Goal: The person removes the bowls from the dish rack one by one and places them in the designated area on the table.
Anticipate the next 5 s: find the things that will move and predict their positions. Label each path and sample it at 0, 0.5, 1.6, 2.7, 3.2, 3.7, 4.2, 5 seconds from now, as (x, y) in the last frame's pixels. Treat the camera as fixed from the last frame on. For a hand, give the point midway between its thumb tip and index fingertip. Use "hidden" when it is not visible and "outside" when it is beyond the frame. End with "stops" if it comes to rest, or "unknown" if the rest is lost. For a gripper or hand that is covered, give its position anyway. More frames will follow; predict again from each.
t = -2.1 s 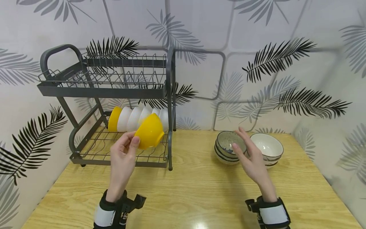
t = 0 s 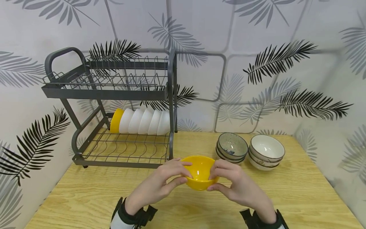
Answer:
yellow bowl: (200, 172) (214, 172) (235, 182) stops
left hand: (190, 174) (189, 173) (188, 173) (178, 157) (161, 145) (138, 131) (123, 121) (122, 118)
right hand: (207, 181) (215, 185) (226, 185) (209, 172) (208, 170) (219, 169) (229, 167) (238, 173)

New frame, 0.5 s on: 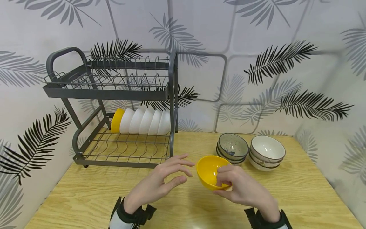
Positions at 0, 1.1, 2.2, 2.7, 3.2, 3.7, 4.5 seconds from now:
yellow bowl: (214, 172) (235, 183) stops
left hand: (190, 173) (189, 173) (178, 157) (161, 145) (138, 131) (124, 121) (122, 118)
right hand: (216, 186) (226, 185) (209, 172) (208, 170) (219, 169) (230, 168) (239, 173)

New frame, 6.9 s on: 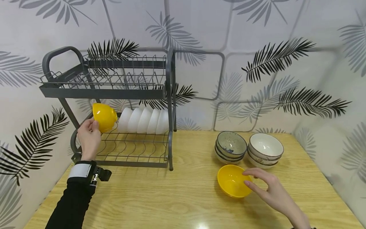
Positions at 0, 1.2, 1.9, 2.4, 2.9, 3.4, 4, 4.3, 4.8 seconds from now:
yellow bowl: (105, 118) (147, 136) (171, 148) (186, 159) (195, 172) (201, 171) (212, 172) (215, 174) (216, 172)
left hand: (105, 119) (142, 140) (164, 152) (179, 163) (188, 173) (195, 177) (198, 180) (201, 183) (202, 181)
right hand: (240, 174) (241, 172) (238, 167) (224, 163) (209, 171) (207, 181) (216, 184) (218, 187) (218, 184)

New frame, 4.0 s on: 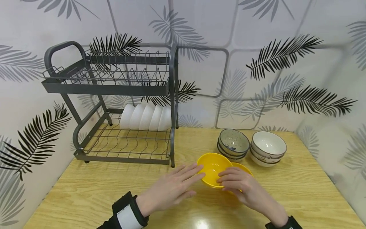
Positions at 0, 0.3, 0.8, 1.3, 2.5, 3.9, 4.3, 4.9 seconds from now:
yellow bowl: (214, 170) (217, 172) (218, 170) (222, 164) (231, 169) (237, 179) stops
left hand: (200, 178) (203, 181) (204, 178) (209, 174) (210, 173) unknown
right hand: (218, 182) (220, 185) (220, 182) (223, 175) (233, 179) (238, 188) (238, 189) (234, 182)

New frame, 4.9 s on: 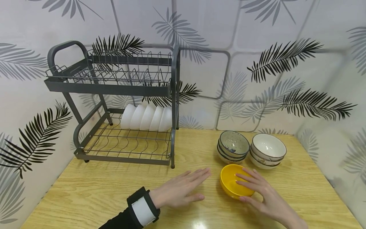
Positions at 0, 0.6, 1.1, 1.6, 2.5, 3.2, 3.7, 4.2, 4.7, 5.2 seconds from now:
white bowl: (128, 116) (128, 116) (128, 116) (128, 116) (128, 116) (129, 116) (129, 116) (130, 116) (127, 111) (123, 109)
left hand: (206, 178) (192, 160) (173, 142) (152, 125) (135, 109) (132, 109) (135, 111) (132, 113) (128, 108) (124, 109)

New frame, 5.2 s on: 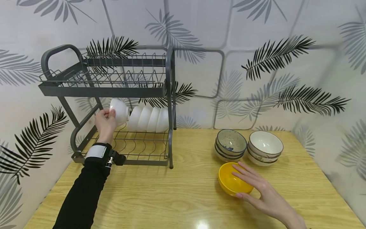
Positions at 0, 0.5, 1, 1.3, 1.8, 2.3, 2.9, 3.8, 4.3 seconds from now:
white bowl: (120, 111) (120, 112) (127, 118) (133, 125) (146, 132) (161, 138) (177, 147) (184, 154) (187, 158)
left hand: (120, 111) (121, 113) (127, 121) (132, 127) (144, 134) (158, 142) (174, 153) (184, 161) (187, 164)
right hand: (231, 178) (230, 178) (229, 177) (229, 175) (225, 170) (221, 165) (219, 160) (212, 157) (209, 161)

